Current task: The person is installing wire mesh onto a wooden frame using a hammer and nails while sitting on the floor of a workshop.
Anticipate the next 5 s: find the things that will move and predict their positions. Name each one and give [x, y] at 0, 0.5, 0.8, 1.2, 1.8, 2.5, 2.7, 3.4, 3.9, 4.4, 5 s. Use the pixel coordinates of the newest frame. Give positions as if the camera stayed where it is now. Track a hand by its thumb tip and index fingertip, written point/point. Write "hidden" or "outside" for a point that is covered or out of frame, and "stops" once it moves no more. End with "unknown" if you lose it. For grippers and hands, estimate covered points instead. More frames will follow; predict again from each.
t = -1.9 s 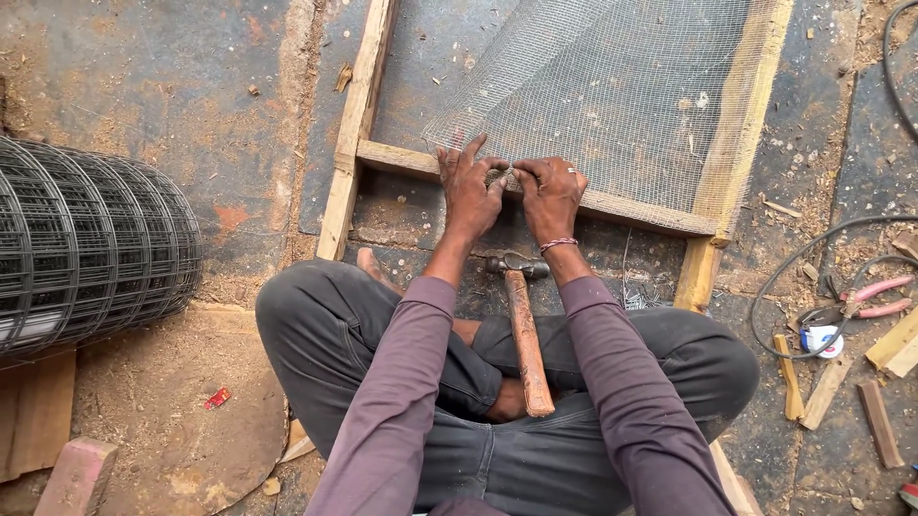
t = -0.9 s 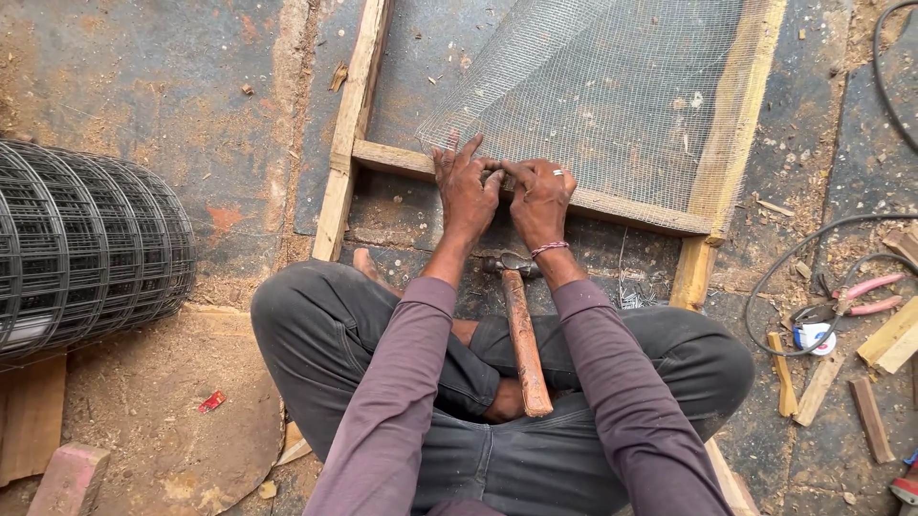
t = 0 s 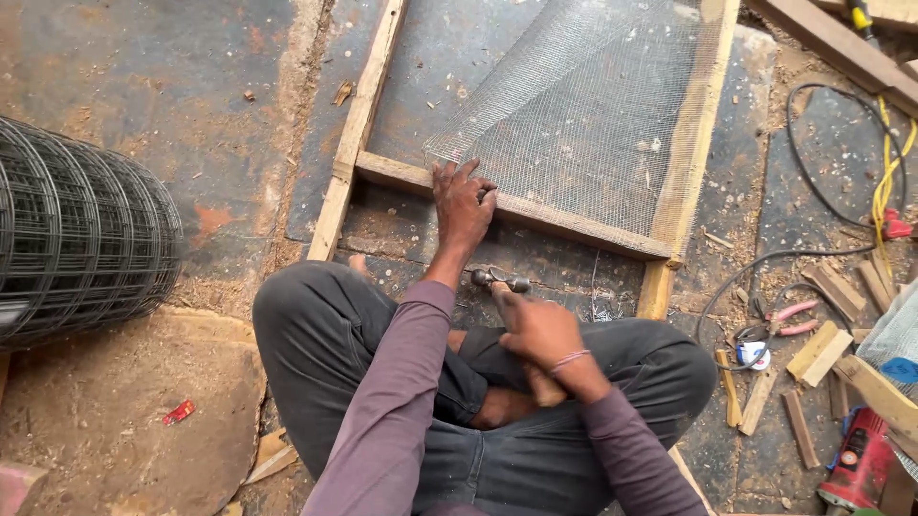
ball-peen hammer with wooden handle: [516, 327] [554, 246] [553, 219] [556, 210] [544, 225] [562, 215] [623, 179] [548, 215] [542, 222] [538, 235] [546, 225]
left hand: [493, 194]/[493, 192] [495, 195]/[494, 193] [493, 196]/[494, 194] [495, 198]/[495, 195] [495, 194]/[494, 189] [474, 195]/[471, 148] [474, 194]/[470, 147] [474, 192]/[473, 146] [472, 192]/[469, 145] stops
right hand: [504, 342]/[506, 291] [542, 279]/[545, 251] [540, 261]/[552, 225] [545, 256]/[559, 220] [540, 261]/[545, 229] [553, 262]/[568, 222] [578, 242]/[607, 198] [539, 256]/[559, 219] [529, 260]/[550, 224] [528, 268]/[535, 235] [527, 278]/[560, 235]

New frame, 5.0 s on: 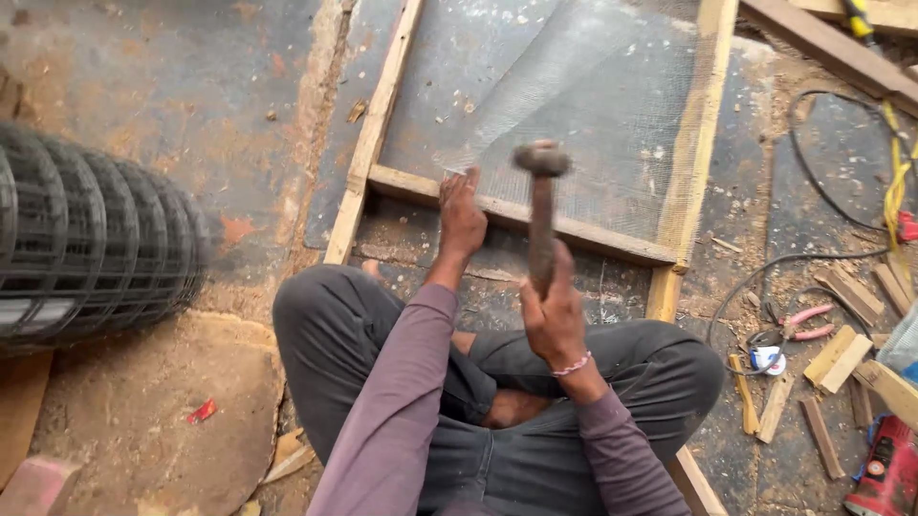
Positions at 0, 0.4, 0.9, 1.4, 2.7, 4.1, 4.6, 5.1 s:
ball-peen hammer with wooden handle: [541, 229] [546, 252] [515, 304] stops
fine wire mesh sheet: [588, 118] [588, 118] [588, 118] [571, 145] [560, 116] [584, 65] [589, 64] [589, 84]
left hand: [466, 203]/[472, 163] [461, 204]/[471, 165] [460, 182]/[476, 159] [441, 169]/[442, 169] [441, 177]/[445, 174] [436, 161]/[435, 160] [442, 161]/[428, 158] [438, 177]/[438, 171]
right hand: [524, 279]/[554, 237] [534, 291]/[553, 255] [556, 307]/[558, 294] [637, 276]/[633, 277] [615, 272]/[622, 271] [582, 269]/[586, 267] [563, 265]/[566, 263] [558, 254]/[565, 242]

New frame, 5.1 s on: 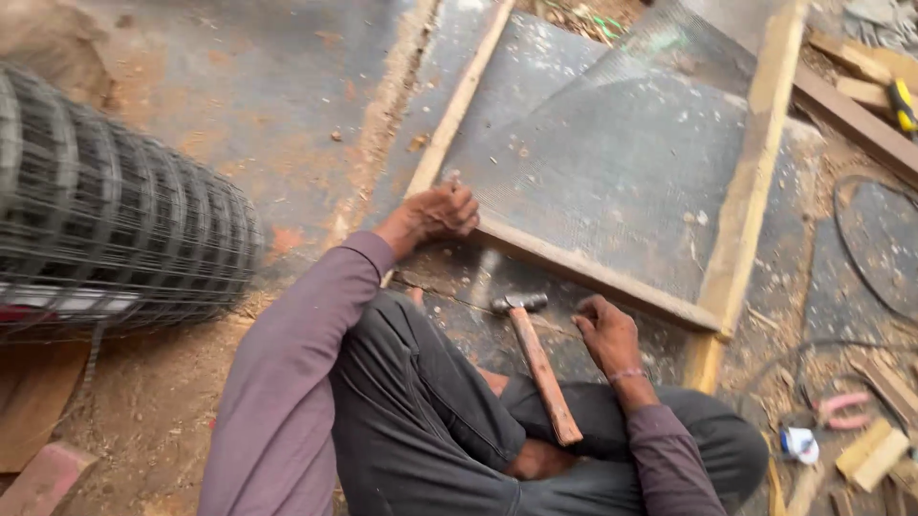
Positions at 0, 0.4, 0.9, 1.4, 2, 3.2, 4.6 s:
fine wire mesh sheet: [638, 158] [625, 147] [603, 152] [608, 150] [619, 158] [615, 163] [627, 129]
small metal nail: hidden hidden hidden hidden [529, 268] [475, 209] [465, 204]
left hand: [466, 215]/[468, 209] [460, 204]/[442, 206] [457, 199]/[446, 203] [459, 197]/[451, 201] [442, 214]/[434, 208] [444, 218]/[445, 212] [466, 206]/[463, 202]
right hand: [575, 315]/[583, 304] [558, 309]/[565, 299] [559, 305]/[561, 295] [529, 281]/[535, 272] [533, 271]/[535, 265] [476, 210]/[480, 208] [469, 205]/[472, 202]

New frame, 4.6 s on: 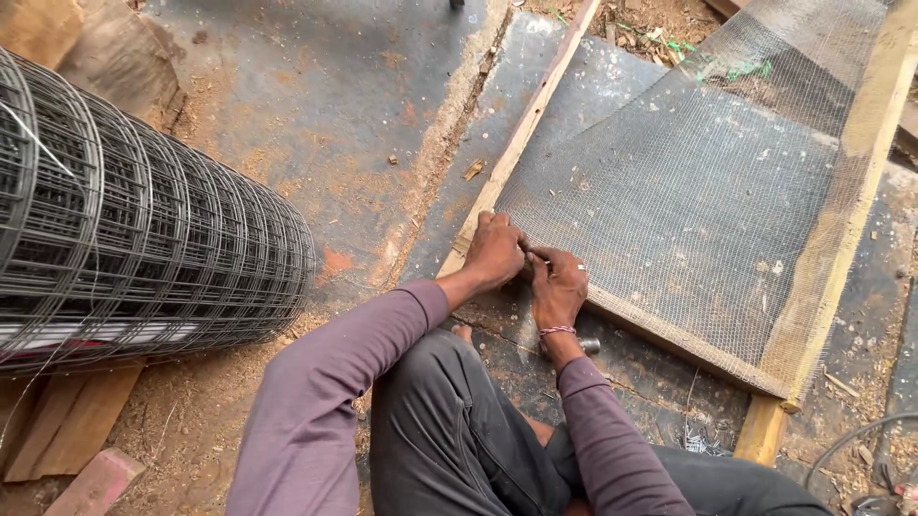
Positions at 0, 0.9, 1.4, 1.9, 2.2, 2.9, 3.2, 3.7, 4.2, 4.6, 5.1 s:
ball-peen hammer with wooden handle: [585, 351] [585, 351] [585, 351] [585, 351] [588, 418] [602, 380] [580, 345] [563, 318] [583, 316] [560, 314] [570, 311]
fine wire mesh sheet: [710, 186] [713, 190] [723, 195] [705, 192] [698, 206] [708, 198] [709, 205] [707, 205] [700, 199] [710, 194] [714, 201]
left hand: [527, 255]/[525, 251] [528, 256]/[527, 249] [525, 254]/[526, 247] [522, 255]/[524, 250] [526, 257]/[529, 251] [527, 256]/[529, 250] [531, 261]/[530, 254] [528, 261]/[529, 253] [523, 257]/[525, 250] [510, 239]/[512, 236] [509, 239]/[512, 238]
right hand: [531, 256]/[535, 253] [527, 269]/[534, 250] [530, 266]/[544, 242] [541, 300]/[545, 275] [570, 384]/[593, 367] [574, 394]/[586, 351] [555, 373]/[563, 346] [548, 349]/[552, 324] [562, 351]/[568, 322] [547, 344]/[557, 322] [566, 334]/[584, 310]

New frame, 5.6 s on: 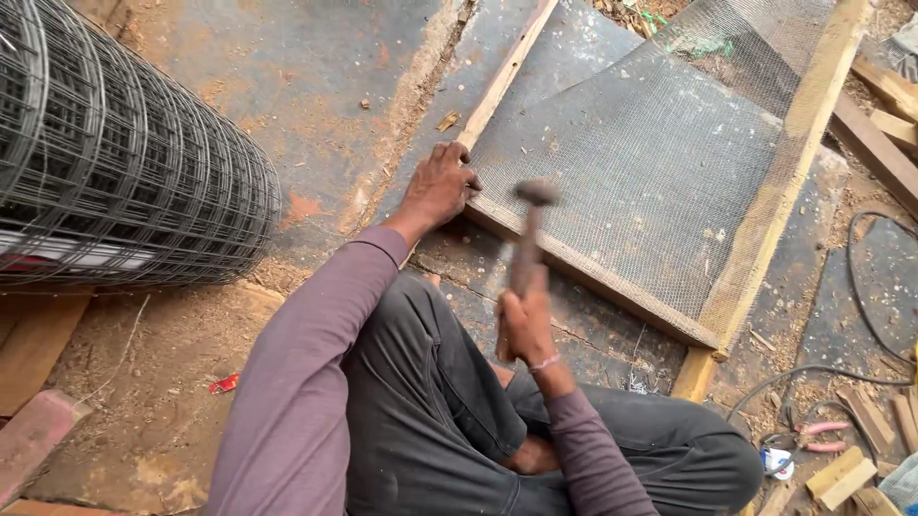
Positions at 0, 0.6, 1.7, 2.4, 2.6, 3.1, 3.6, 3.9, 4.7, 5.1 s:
ball-peen hammer with wooden handle: [524, 262] [528, 271] [520, 262] [512, 322] [506, 331] [505, 340] stops
fine wire mesh sheet: [660, 165] [661, 164] [663, 165] [636, 167] [603, 200] [605, 209] [594, 202] stops
left hand: [474, 194]/[474, 190] [477, 194]/[476, 191] [470, 190]/[477, 191] [457, 192]/[464, 191] [455, 181]/[452, 185] [461, 174]/[470, 167] [460, 174]/[480, 167] [467, 165]/[466, 150] [456, 166]/[458, 159] [456, 167]/[453, 163]
right hand: [516, 287]/[530, 262] [509, 296]/[514, 276] [507, 290]/[520, 271] [511, 346]/[520, 332] [504, 350]/[522, 331] [671, 354]/[669, 355] [645, 359]/[650, 360] [646, 363]/[656, 362] [645, 365]/[659, 362] [650, 361]/[662, 366]

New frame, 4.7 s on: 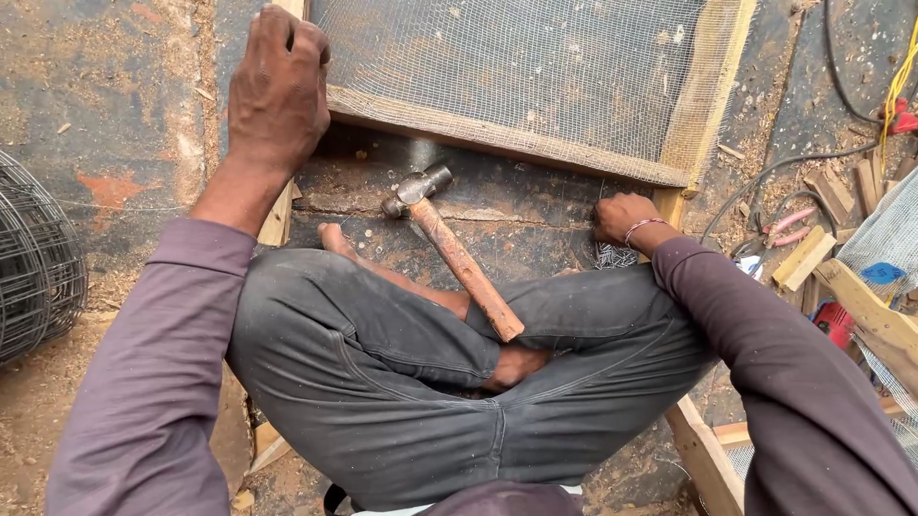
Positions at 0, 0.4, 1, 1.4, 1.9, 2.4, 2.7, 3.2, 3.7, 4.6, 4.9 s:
fine wire mesh sheet: [516, 72] [513, 74] [555, 24] [546, 12] outside outside outside outside outside outside outside
small metal nail: hidden hidden [510, 239] [434, 165] [324, 86] [295, 82] [294, 84] [290, 89] [281, 87] [282, 89] [294, 85]
left hand: [314, 63]/[311, 53] [315, 64]/[308, 58] [282, 78]/[279, 70] [271, 97]/[283, 95] [269, 92]/[273, 96] [271, 102]/[274, 97] [272, 99]/[270, 92] [276, 105]/[267, 85] [298, 93]/[286, 77] [299, 93]/[291, 82] [300, 91]/[293, 77]
right hand: [599, 231]/[612, 222] [604, 227]/[616, 227] [518, 242]/[513, 229] [450, 170]/[447, 157] [328, 91]/[329, 77] [299, 88]/[304, 64] [298, 90]/[306, 67] [296, 88]/[302, 71] [289, 85]/[291, 78] [309, 97]/[302, 86] [402, 236]/[417, 186]

